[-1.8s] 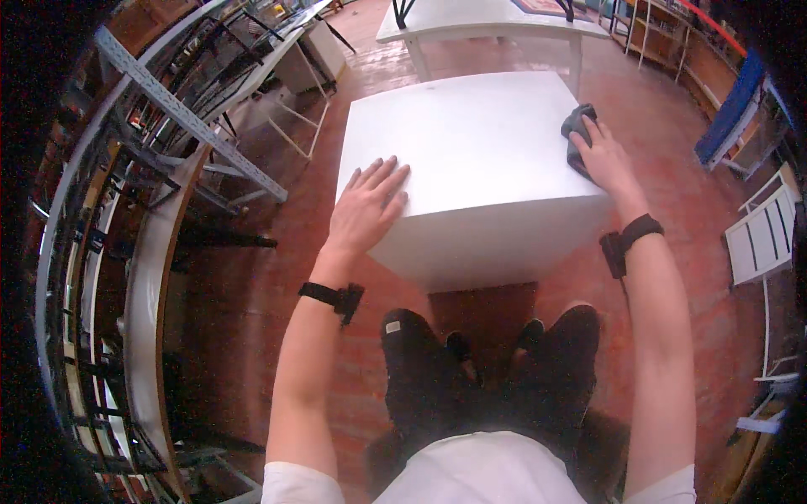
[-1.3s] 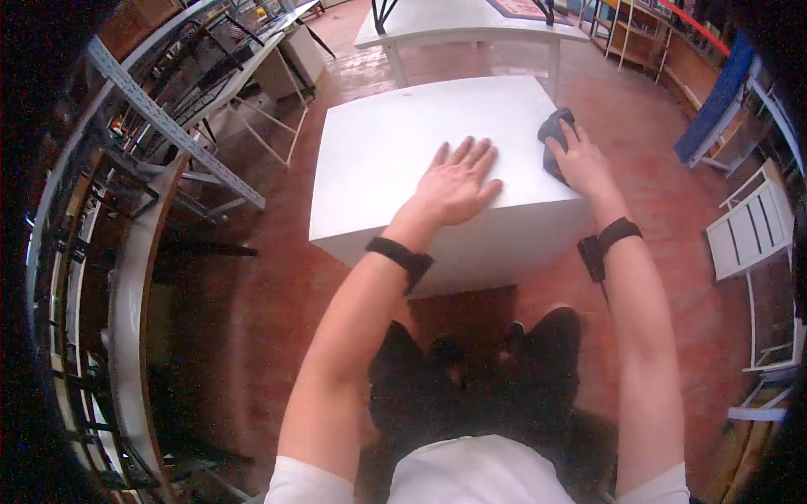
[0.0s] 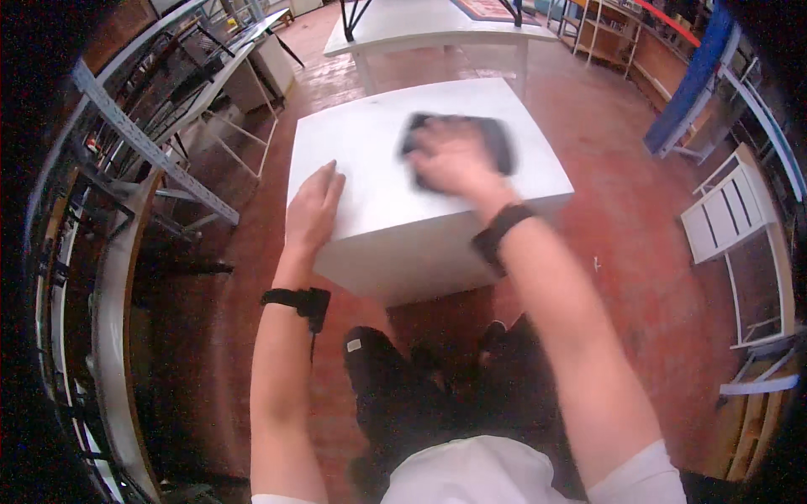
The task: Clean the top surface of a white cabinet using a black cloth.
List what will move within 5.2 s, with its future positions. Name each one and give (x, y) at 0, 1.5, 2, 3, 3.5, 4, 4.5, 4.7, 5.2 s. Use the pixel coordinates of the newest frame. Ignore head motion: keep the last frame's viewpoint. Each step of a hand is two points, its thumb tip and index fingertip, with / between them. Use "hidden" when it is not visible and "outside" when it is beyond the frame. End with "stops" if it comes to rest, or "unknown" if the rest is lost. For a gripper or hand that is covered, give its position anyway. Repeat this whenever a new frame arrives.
black cloth: (459, 149) (507, 153) (547, 155) (562, 170) (559, 151) (544, 167) (539, 170) (542, 168) (547, 171)
left hand: (341, 174)/(332, 161) (351, 173)/(343, 164) (379, 176)/(354, 155) (374, 176)/(341, 153) (402, 204)/(368, 165) (423, 249)/(394, 195) (319, 181)/(287, 152) (327, 175)/(293, 141) (327, 177)/(296, 140)
right hand: (424, 159)/(426, 143) (472, 159)/(477, 130) (508, 169)/(507, 142) (541, 160)/(546, 144) (555, 146)/(554, 128) (519, 172)/(524, 145) (510, 172)/(520, 148) (514, 172)/(523, 147) (517, 175)/(528, 148)

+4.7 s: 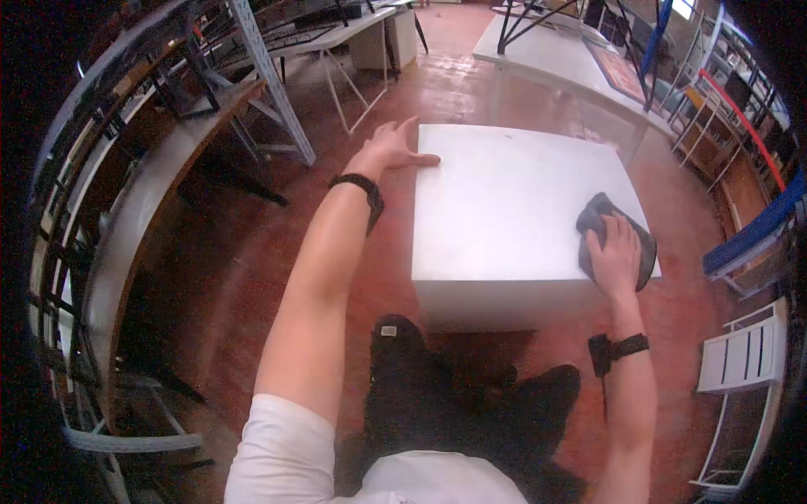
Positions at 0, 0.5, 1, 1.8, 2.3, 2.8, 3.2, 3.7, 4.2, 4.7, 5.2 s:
black cloth: (615, 241) (618, 244) (616, 243) (612, 239) (616, 219) (598, 210) (549, 221) (515, 201) (550, 225) (485, 197) (608, 242)
left hand: (435, 164)/(414, 119) (435, 165)/(416, 119) (432, 165)/(418, 119) (473, 252)/(454, 215) (466, 222)/(460, 188) (449, 170)/(446, 147) (449, 166)/(447, 145) (436, 136)/(433, 139) (433, 126)/(445, 138) (407, 117)/(428, 127) (437, 162)/(439, 144)
right hand: (592, 234)/(607, 216) (595, 237)/(611, 219) (592, 236)/(608, 218) (588, 230)/(603, 213) (603, 214)/(618, 194) (584, 209)/(598, 188) (515, 230)/(519, 190) (493, 231)/(489, 184) (521, 244)/(522, 201) (460, 224)/(453, 184) (583, 266)/(583, 222)

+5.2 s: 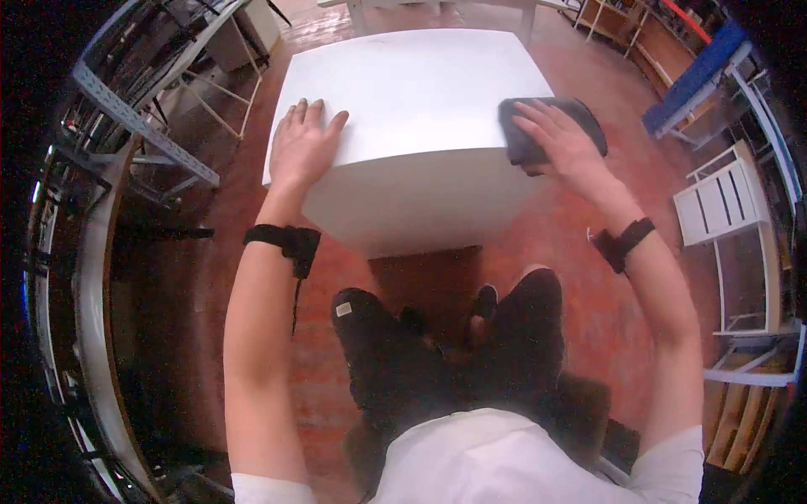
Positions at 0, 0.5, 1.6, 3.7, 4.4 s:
black cloth: (551, 131) (386, 139) (393, 134) (542, 130) (532, 96)
left hand: (329, 123)/(324, 104) (309, 128)/(315, 108) (309, 96)/(311, 106) (337, 117)/(326, 113) (332, 120)/(325, 116)
right hand: (532, 166)/(514, 119) (356, 166)/(337, 139) (365, 175)/(346, 136) (514, 142)/(508, 103) (499, 95)/(513, 71)

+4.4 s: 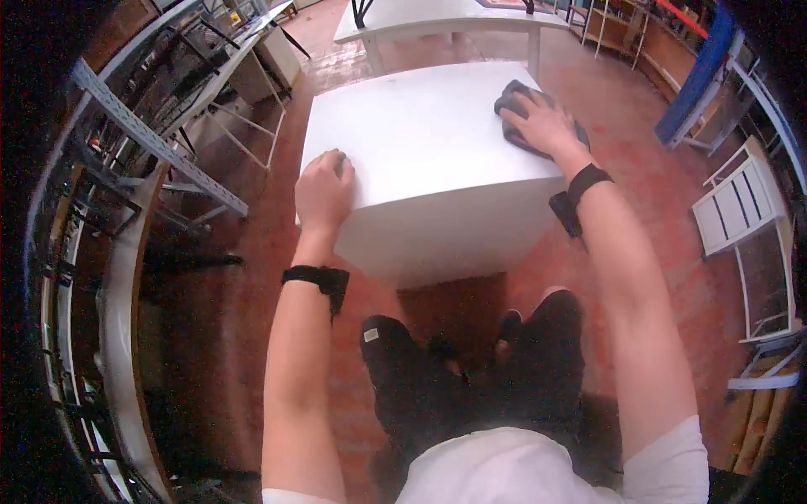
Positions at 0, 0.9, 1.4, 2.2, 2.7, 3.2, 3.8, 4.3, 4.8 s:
black cloth: (535, 120) (407, 162) (483, 149) (481, 148) (515, 129) (531, 131) (521, 155) (416, 170) (508, 135)
left hand: (344, 159)/(338, 154) (293, 133)/(307, 144) (258, 127)/(296, 122) (296, 159)/(300, 142) (301, 174)/(297, 158) (331, 162)/(301, 147) (330, 162)/(307, 141) (318, 158)/(312, 146) (323, 156)/(313, 146)
right hand: (502, 122)/(514, 96) (390, 206)/(358, 163) (463, 187)/(437, 137) (453, 198)/(425, 143) (498, 140)/(501, 105) (509, 116)/(549, 109) (502, 140)/(546, 123) (361, 186)/(377, 146) (449, 136)/(463, 109)

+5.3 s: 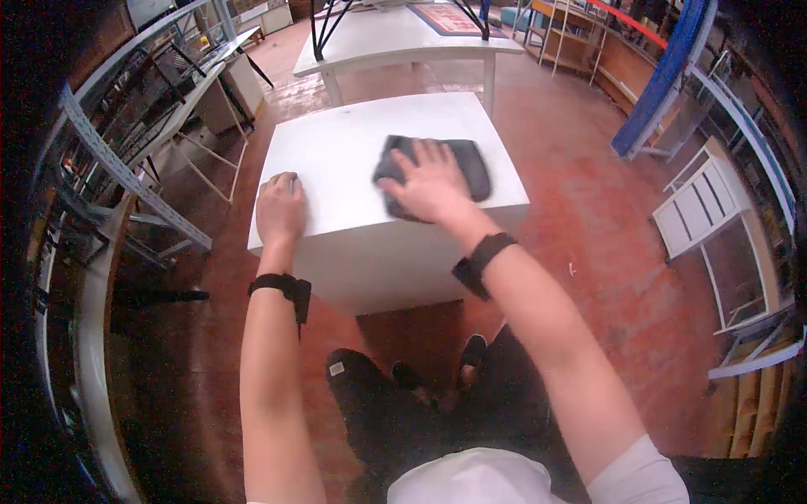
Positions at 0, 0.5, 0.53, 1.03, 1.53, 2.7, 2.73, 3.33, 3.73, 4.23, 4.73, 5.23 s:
black cloth: (432, 175) (386, 198) (395, 198) (492, 166) (417, 189) (494, 171) (493, 169) (482, 138) (472, 115) (473, 116) (465, 155) (464, 167)
white cabinet: (388, 192) (388, 192) (388, 192) (388, 192) (388, 192) (388, 192) (388, 192) (388, 192) (388, 192) (388, 187) (366, 209) (362, 213)
left hand: (299, 179)/(293, 176) (290, 184)/(288, 178) (289, 184)/(287, 179) (294, 185)/(290, 177) (292, 186)/(288, 181) (294, 188)/(290, 183) (303, 188)/(296, 181) (353, 191)/(328, 172) unknown
right hand: (385, 182)/(402, 149) (344, 219)/(345, 182) (354, 218)/(353, 181) (452, 168)/(462, 139) (364, 201)/(377, 165) (458, 190)/(454, 153) (464, 188)/(458, 151) (471, 153)/(457, 124) (459, 124)/(455, 98) (457, 117)/(459, 93) (446, 152)/(467, 121) (449, 163)/(466, 134)

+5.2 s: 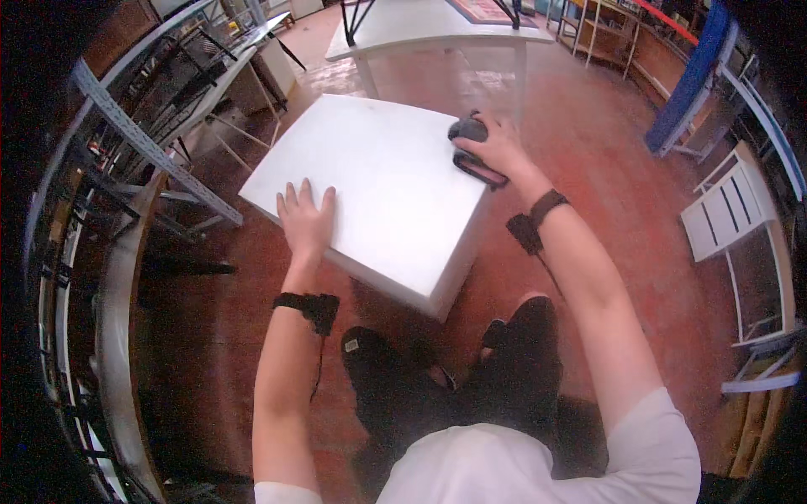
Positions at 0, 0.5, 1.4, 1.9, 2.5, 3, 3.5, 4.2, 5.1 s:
black cloth: (474, 150) (498, 203) (528, 204) (535, 207) (514, 170) (441, 174) (519, 156) (499, 153) (459, 178)
white cabinet: (373, 193) (380, 211) (429, 175) (436, 176) (435, 158) (444, 160) stops
left hand: (333, 192)/(304, 182) (332, 217)/(315, 199) (379, 150)/(378, 134) (406, 195)/(389, 165) (391, 163)/(383, 144) (378, 156)/(370, 144) (373, 152)/(366, 143) (381, 154)/(374, 144) (366, 144)/(366, 137)
right hand: (458, 145)/(477, 117) (481, 194)/(505, 165) (518, 189)/(549, 168) (526, 189)/(552, 169) (502, 157)/(529, 142) (395, 170)/(407, 144) (493, 160)/(489, 135) (473, 164)/(466, 143) (421, 196)/(421, 153)

